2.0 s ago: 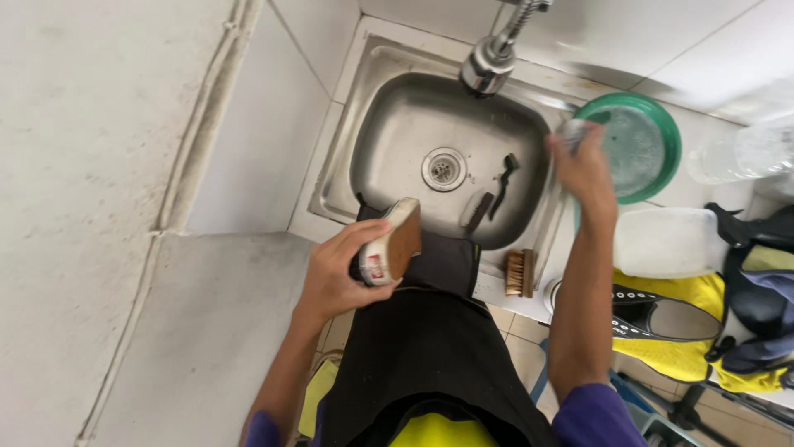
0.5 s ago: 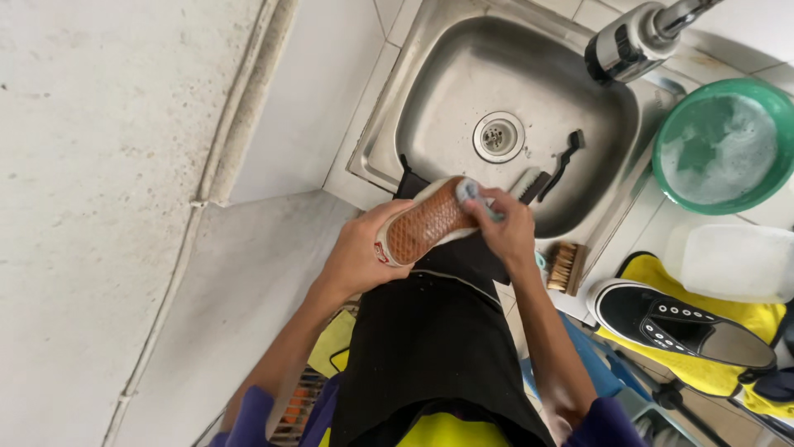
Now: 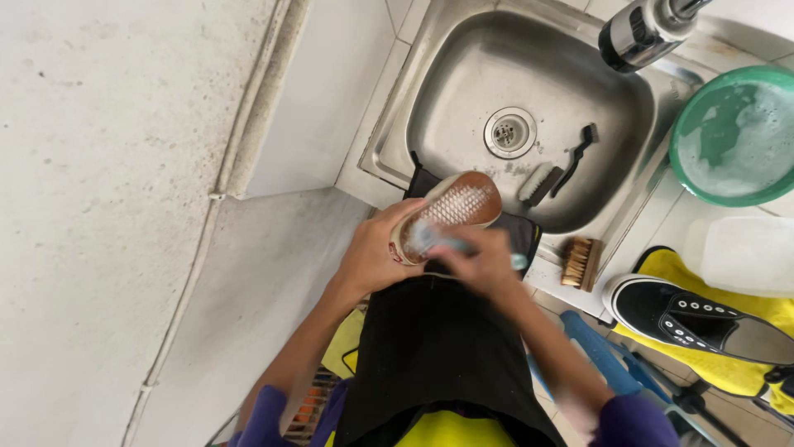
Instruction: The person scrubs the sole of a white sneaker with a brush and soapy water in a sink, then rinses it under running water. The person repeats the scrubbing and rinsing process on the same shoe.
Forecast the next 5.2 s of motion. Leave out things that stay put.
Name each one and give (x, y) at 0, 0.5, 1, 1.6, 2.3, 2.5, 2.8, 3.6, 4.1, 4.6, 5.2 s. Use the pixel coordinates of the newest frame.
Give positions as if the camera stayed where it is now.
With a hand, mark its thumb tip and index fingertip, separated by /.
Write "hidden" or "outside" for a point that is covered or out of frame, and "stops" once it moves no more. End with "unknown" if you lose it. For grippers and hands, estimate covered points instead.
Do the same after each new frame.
sneaker with brown waffle sole: (447, 216) (445, 220) (437, 231) (422, 237) (413, 244) (410, 240) (410, 238) (405, 231) (412, 231) (418, 221) (423, 222)
teal-handled scrub brush: (464, 247) (458, 255) (475, 230) (457, 259) (452, 238) (473, 229) (481, 228) (496, 238) (490, 248) (487, 235) (440, 256)
left hand: (426, 266)/(426, 202) (425, 274)/(426, 208) (421, 285)/(422, 213) (407, 293)/(401, 230) (400, 303)/(391, 245) (398, 295)/(386, 237) (399, 294)/(385, 234) (387, 289)/(369, 230) (394, 286)/(375, 228) (409, 276)/(392, 209) (413, 277)/(403, 207)
right hand: (425, 251)/(436, 232) (418, 260)/(429, 244) (440, 229)/(453, 213) (413, 264)/(424, 248) (415, 244)/(422, 224) (437, 230)/(448, 215) (448, 224)/(460, 207) (470, 224)/(479, 214) (460, 235)/(473, 227) (456, 228)/(467, 215) (397, 263)/(398, 236)

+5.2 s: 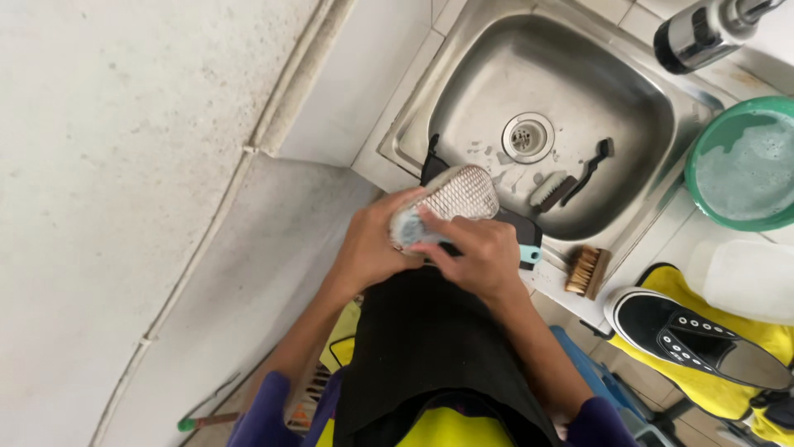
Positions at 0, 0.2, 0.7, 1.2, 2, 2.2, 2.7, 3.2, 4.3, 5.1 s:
sneaker with brown waffle sole: (447, 207) (443, 223) (429, 240) (432, 235) (467, 215) (486, 203) (497, 181) (504, 172) (479, 173) (467, 182)
teal-handled scrub brush: (462, 242) (469, 228) (471, 240) (537, 214) (561, 185) stops
small black detail brush: (589, 169) (589, 169) (589, 169) (589, 169) (591, 165) (603, 161) (726, 189) (695, 139) (556, 144) (540, 147)
left hand: (430, 262)/(428, 191) (428, 284)/(420, 229) (403, 294)/(396, 227) (403, 288)/(396, 235) (452, 255)/(463, 188) (468, 243)/(489, 172) (477, 208)/(498, 144) (469, 195)/(516, 130) (453, 194)/(470, 131) (443, 208)/(463, 151)
right hand: (416, 246)/(421, 219) (425, 227)/(431, 201) (431, 230)/(442, 214) (495, 181)/(505, 181) (587, 147)/(595, 159) (584, 156)/(590, 164) (713, 182)/(717, 184) (703, 120)/(677, 136) (557, 114)/(545, 148) (543, 125)/(528, 150)

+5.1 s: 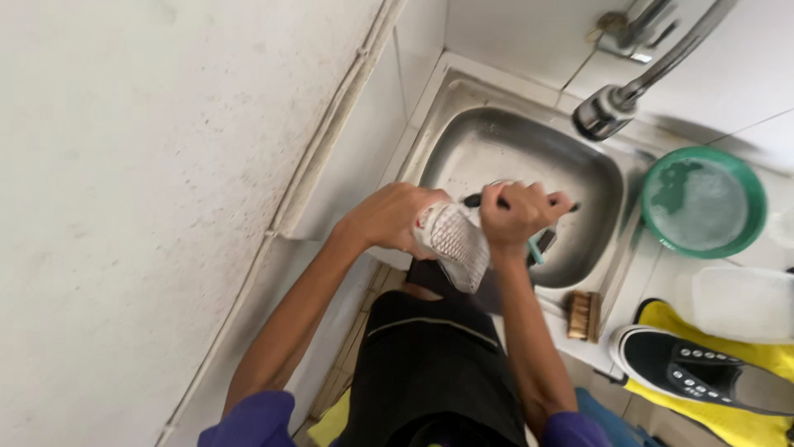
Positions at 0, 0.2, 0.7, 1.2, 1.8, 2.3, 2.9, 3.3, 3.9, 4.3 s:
sneaker with brown waffle sole: (453, 241) (444, 238) (448, 248) (445, 255) (445, 252) (445, 248) (439, 237) (448, 244) (437, 242) (440, 249)
small black detail brush: (509, 204) (484, 231) (503, 228) (502, 227) (499, 243) (502, 251) (487, 246) (496, 233) (483, 256) (502, 225)
left hand: (436, 266)/(445, 216) (436, 266)/(451, 222) (428, 271)/(448, 220) (422, 280)/(440, 224) (428, 278)/(445, 224) (432, 281)/(441, 212) (434, 250)/(436, 204) (441, 253)/(447, 208) (430, 256)/(436, 206) (425, 256)/(428, 213)
right hand: (507, 186)/(500, 208) (479, 210)/(473, 234) (505, 210)/(497, 231) (503, 207)/(491, 227) (494, 221)/(488, 245) (490, 229)/(490, 253) (484, 223)/(477, 248) (490, 211)/(485, 234) (472, 239)/(471, 264) (497, 208)/(490, 230)

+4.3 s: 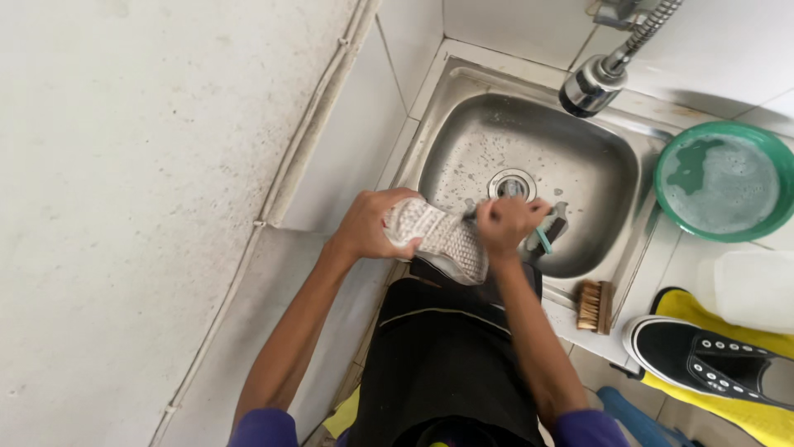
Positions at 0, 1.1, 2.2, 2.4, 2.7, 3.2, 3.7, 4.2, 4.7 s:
sneaker with brown waffle sole: (435, 237) (432, 239) (422, 248) (417, 244) (418, 250) (413, 253) (415, 250) (412, 247) (423, 270)
small black detail brush: (502, 214) (507, 217) (493, 239) (490, 252) (503, 237) (497, 232) (502, 232) (521, 215) (486, 256)
left hand: (421, 245)/(424, 201) (415, 247)/(412, 202) (399, 259)/(395, 214) (396, 254)/(391, 214) (393, 259)/(385, 217) (389, 266)/(381, 228) (384, 260)/(376, 224) (393, 263)/(379, 228) (417, 314)/(397, 276)
right hand: (500, 198)/(493, 220) (503, 202)/(499, 222) (484, 225)/(485, 244) (480, 237)/(484, 256) (493, 222)/(499, 233) (484, 220)/(492, 239) (489, 221)/(495, 235) (526, 184)/(522, 224) (469, 240)/(463, 228)

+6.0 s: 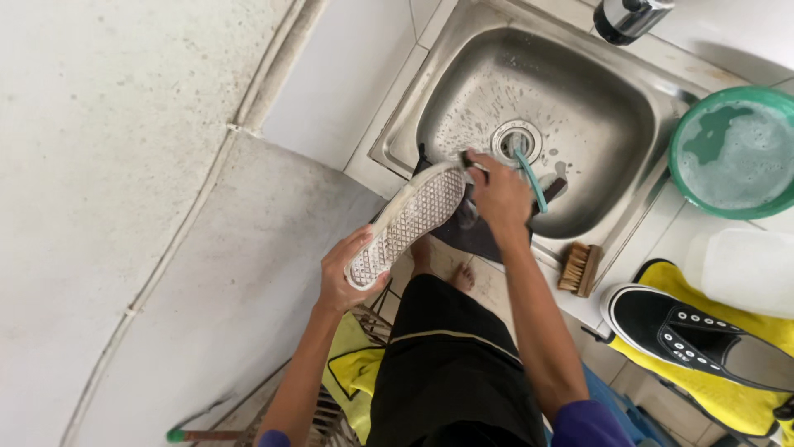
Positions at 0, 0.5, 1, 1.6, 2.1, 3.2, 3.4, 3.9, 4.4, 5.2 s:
sneaker with brown waffle sole: (408, 222) (400, 223) (398, 228) (389, 224) (389, 220) (389, 211) (387, 207) (390, 204) (392, 205) (404, 204)
small black detail brush: (485, 178) (487, 204) (490, 197) (451, 185) (480, 205) (469, 201) (470, 214) (460, 199) (457, 219) (453, 214)
left hand: (390, 273)/(373, 235) (384, 271)/(362, 233) (381, 279)/(359, 239) (375, 276)/(353, 232) (376, 271)/(358, 227) (379, 257)/(368, 206) (373, 255)/(363, 202) (380, 253)/(372, 199) (380, 252)/(372, 196) (399, 249)/(388, 191)
right hand: (470, 172)/(467, 157) (470, 200)/(472, 190) (480, 190)/(475, 183) (443, 179)/(427, 177) (473, 201)/(462, 195) (459, 195)/(450, 184) (459, 208)/(451, 198) (445, 192)/(439, 180) (437, 213)/(434, 200) (433, 203)/(428, 194)

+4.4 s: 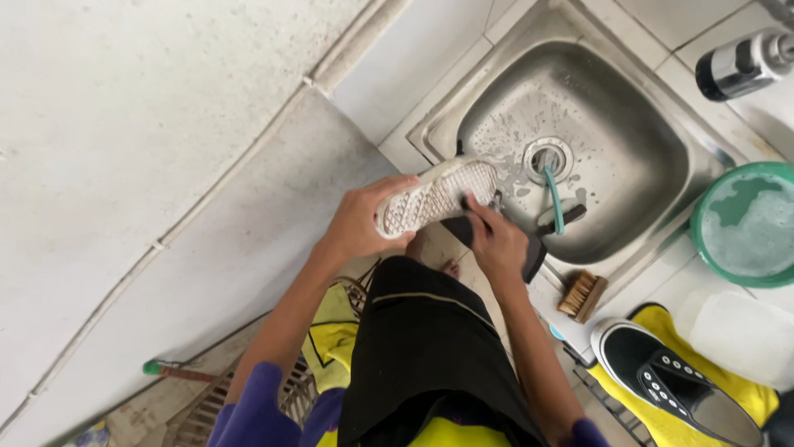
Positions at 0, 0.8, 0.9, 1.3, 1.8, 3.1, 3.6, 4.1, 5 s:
sneaker with brown waffle sole: (435, 196) (447, 199) (446, 201) (444, 205) (434, 209) (440, 211) (441, 210) (445, 223) (435, 230)
small black detail brush: (486, 223) (488, 218) (475, 219) (477, 240) (457, 225) (458, 253) (447, 237) (500, 248) (484, 216)
left hand: (412, 240)/(417, 183) (432, 241)/(434, 182) (432, 244)/(434, 184) (428, 255)/(429, 190) (426, 256)/(421, 190) (423, 257)/(432, 198) (429, 252)/(439, 195) (434, 277)/(422, 205) (432, 280)/(413, 215)
right hand: (468, 212)/(468, 199) (471, 204)/(469, 193) (460, 204)/(454, 189) (462, 227)/(456, 213) (437, 211)/(430, 196) (437, 245)/(432, 241) (445, 228)/(428, 227) (485, 227)/(483, 245) (478, 203)/(478, 216)

